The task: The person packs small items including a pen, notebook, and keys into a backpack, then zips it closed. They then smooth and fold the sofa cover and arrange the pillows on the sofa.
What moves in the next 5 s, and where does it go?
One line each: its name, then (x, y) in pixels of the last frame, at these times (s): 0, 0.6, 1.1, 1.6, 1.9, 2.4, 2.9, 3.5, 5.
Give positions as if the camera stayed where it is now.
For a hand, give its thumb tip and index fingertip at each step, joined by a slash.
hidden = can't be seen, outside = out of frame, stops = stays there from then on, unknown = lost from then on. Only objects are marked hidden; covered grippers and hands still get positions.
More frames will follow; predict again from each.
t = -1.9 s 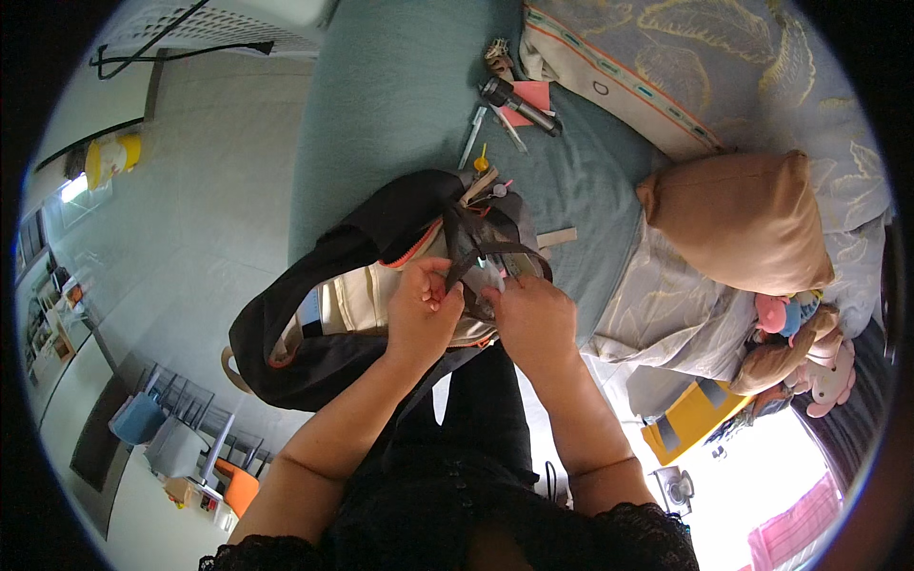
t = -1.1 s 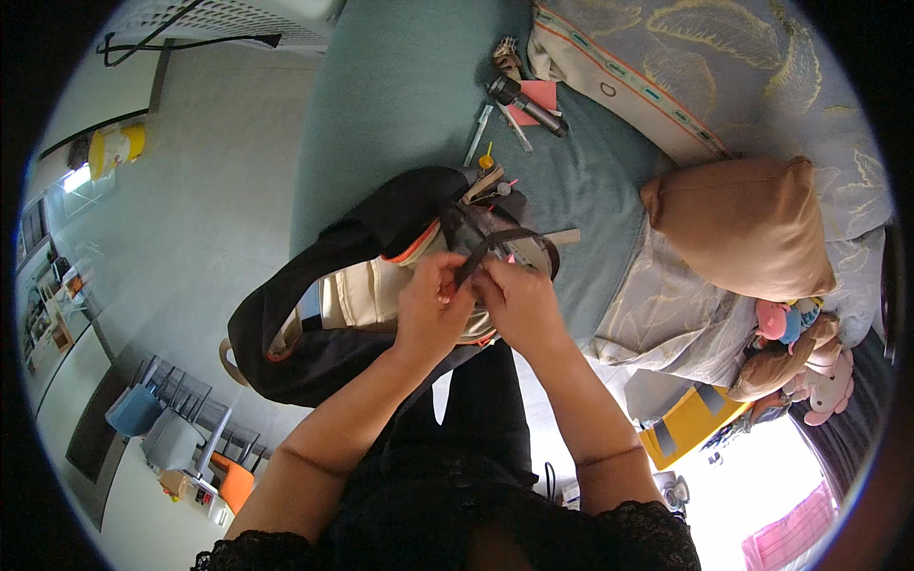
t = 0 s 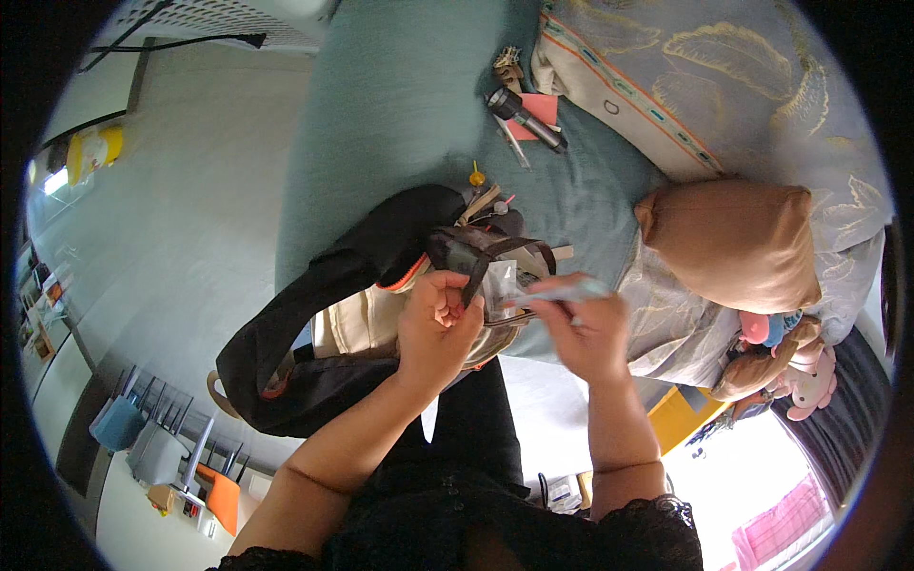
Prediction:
brown mesh pencil pouch: (496, 277) (484, 277) (485, 284) (486, 283) (483, 287) (480, 280) (484, 283) (461, 292) (462, 284)
pale teal pen pack: (560, 293) (511, 300) (479, 304) hidden hidden hidden hidden (454, 311) (453, 309)
white pen: (511, 140) (511, 140) (500, 140) (490, 312) (473, 329) (474, 321) (475, 309) (620, 395) (662, 508)
black flashlight: (527, 120) (527, 120) (527, 123) (517, 149) stops
left hand: (482, 304)/(464, 282) (448, 321)/(439, 306) (450, 317)/(440, 297) (454, 313)/(441, 291) (450, 317)/(438, 295) (446, 307)/(433, 290) (444, 293)/(430, 285) (405, 302)/(396, 296) (403, 296)/(393, 292)
right hand: (534, 305)/(538, 300) (486, 333)/(487, 331) (513, 164)/(526, 160) (503, 319)/(505, 309) (500, 327)/(505, 327) (471, 318)/(483, 306) (500, 309)/(506, 304) (647, 378)/(618, 362) (678, 491)/(676, 502)

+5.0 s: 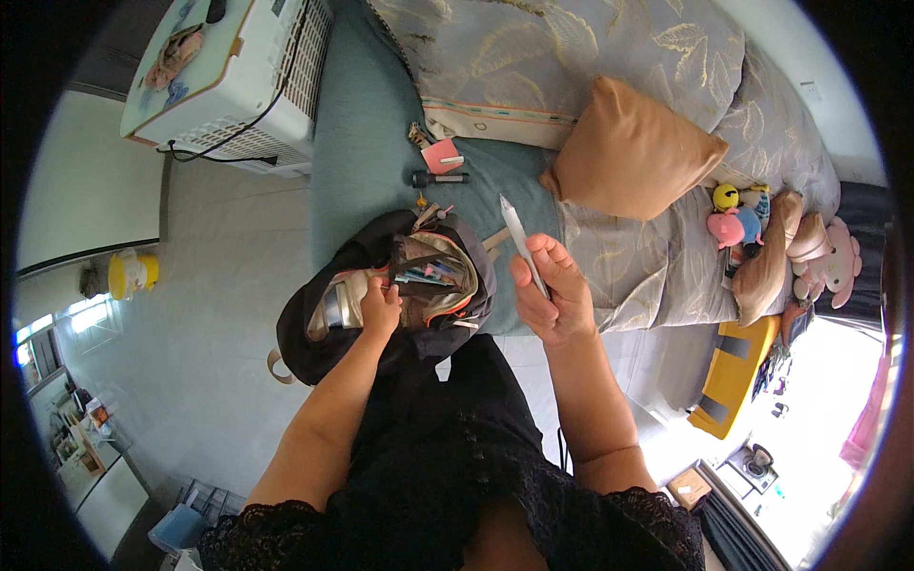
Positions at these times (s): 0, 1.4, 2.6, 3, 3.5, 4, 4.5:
brown mesh pencil pouch: (431, 267) (430, 269) (426, 265) (417, 271) (421, 266) (411, 263) (411, 263)
white pen: (524, 250) (548, 255) (506, 263) (491, 274) (500, 268) (480, 263) (487, 263)
left hand: (396, 285)/(389, 286) (396, 287)/(388, 286) (401, 278)/(404, 259) (406, 303)/(403, 291) (416, 299)/(411, 287) (430, 306)/(444, 289) (442, 299)/(450, 287)
right hand: (548, 249)/(532, 241) (646, 312)/(532, 218) (496, 263)/(477, 257) (543, 229)/(497, 284) (551, 212)/(528, 267) (531, 212)/(504, 258) (530, 212)/(511, 257)

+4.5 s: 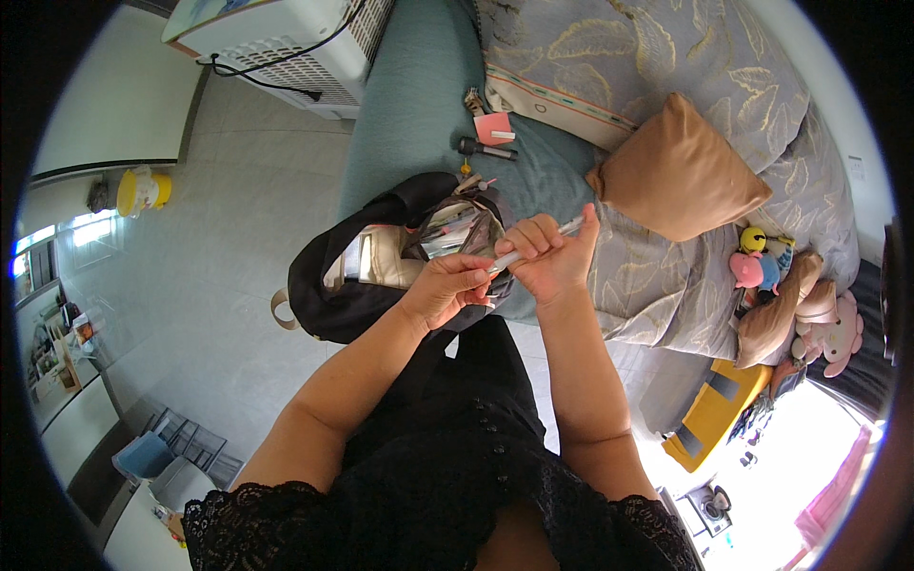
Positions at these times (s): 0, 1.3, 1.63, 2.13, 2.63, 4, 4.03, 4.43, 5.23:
brown mesh pencil pouch: (454, 228) (450, 239) (453, 237) (459, 251) (453, 242) (459, 247) (460, 249) (450, 303) (491, 320)
pale teal pen pack: (450, 237) hidden hidden (457, 253) hidden (458, 253) (459, 255) (450, 315) hidden
left hand: (479, 273)/(488, 262) (436, 279)/(439, 271) (432, 271)/(428, 245) (435, 268)/(424, 257) (421, 273)/(423, 254) (443, 278)/(423, 274) (443, 283)/(424, 278) (420, 360)/(403, 342) (377, 317)/(382, 209)
right hand: (589, 206)/(562, 246) (457, 250)/(456, 249) (457, 257)/(458, 245) (491, 267)/(489, 255) (448, 262)/(453, 243) (463, 272)/(475, 269) (464, 277)/(476, 274) (508, 290)/(508, 251) (621, 218)/(589, 224)

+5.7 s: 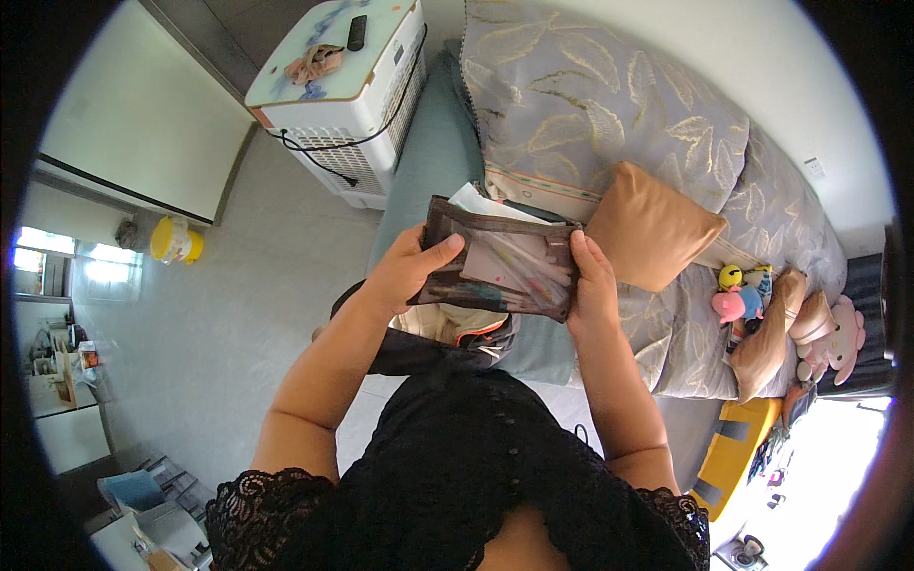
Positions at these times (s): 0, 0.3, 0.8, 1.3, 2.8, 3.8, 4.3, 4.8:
brown mesh pencil pouch: (500, 264) (496, 263) (501, 271) (480, 260) (476, 303) (501, 301) (505, 322) (512, 327)
pale teal pen pack: hidden (457, 220) (460, 253) (459, 203) (459, 275) (546, 272) (544, 305) (550, 313)
white pen: hidden hidden hidden hidden hidden hidden (564, 345) (571, 368)
white square notepad: (500, 228) (495, 226) (497, 246) (497, 229) (564, 247) (524, 247) (505, 247) (505, 247)
left hand: (456, 236)/(470, 231) (466, 253)/(461, 208) (472, 293)/(459, 213) (411, 249)/(473, 227) (404, 271)/(476, 255) (461, 274)/(497, 264) (480, 284)/(502, 280) (498, 286)/(510, 289)
right hand: (579, 232)/(559, 236) (578, 233)/(559, 236) (589, 245)/(570, 246) (567, 287)/(552, 276) (592, 250)/(583, 230) (544, 248)/(543, 268) (540, 277)/(557, 305) (539, 312)/(551, 328)

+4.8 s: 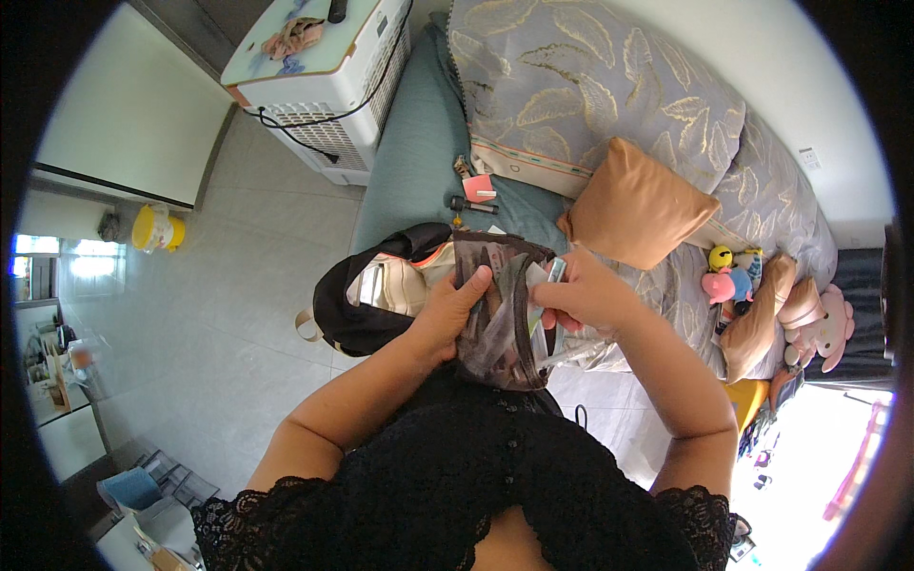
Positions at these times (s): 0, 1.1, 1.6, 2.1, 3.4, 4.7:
brown mesh pencil pouch: (503, 310) (504, 307) (504, 309) (504, 306) (496, 288) (494, 292)
white pen: (566, 353) hidden hidden hidden (545, 304) hidden
left hand: (489, 268)/(500, 270) (493, 276)/(503, 274) (488, 283)/(500, 276) (486, 275)/(498, 270) (454, 248)/(502, 251) (444, 254)/(497, 255)
right hand: (533, 296)/(545, 312) (536, 282)/(538, 294) (542, 272)/(540, 281) (530, 274)/(544, 293) (571, 266)/(563, 259) (522, 291)/(533, 286)

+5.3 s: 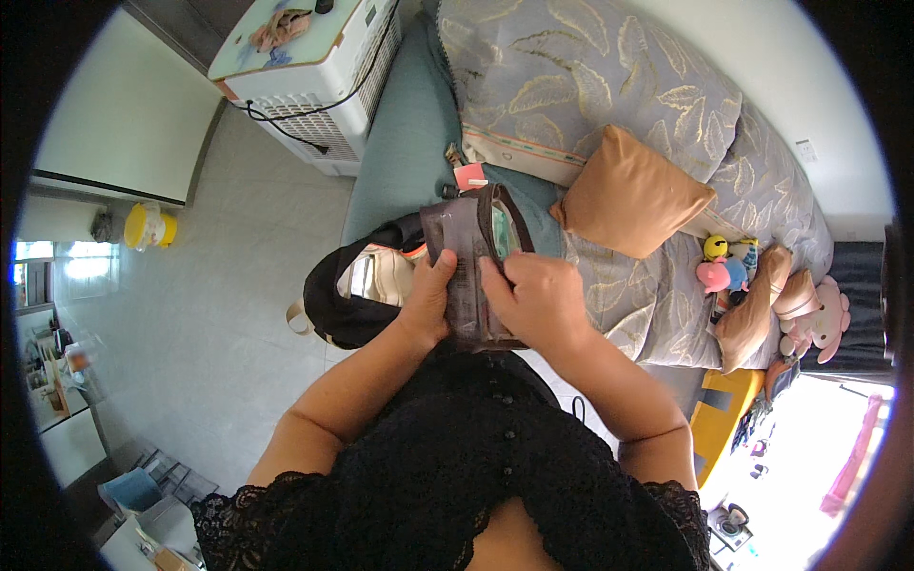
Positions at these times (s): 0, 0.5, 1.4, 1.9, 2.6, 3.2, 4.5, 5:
brown mesh pencil pouch: (476, 268) (437, 288) (468, 272) (477, 285) (468, 293) (467, 313) (479, 292) (478, 285)
white square notepad: (521, 228) (521, 228) (504, 260) (473, 282) hidden hidden hidden hidden
left hand: (448, 252)/(475, 240) (387, 247)/(446, 241) (434, 239)/(468, 240) (447, 262)/(468, 249) (453, 260)/(490, 269) (451, 287)/(485, 299) (478, 326)/(468, 310) (442, 317)/(426, 311)
right hand: (481, 268)/(513, 288) (464, 270)/(474, 255) (511, 252)/(514, 263) (487, 267)/(497, 278) (484, 349)/(480, 334) (467, 381)/(466, 355) (491, 312)/(496, 313) (546, 260)/(557, 262)

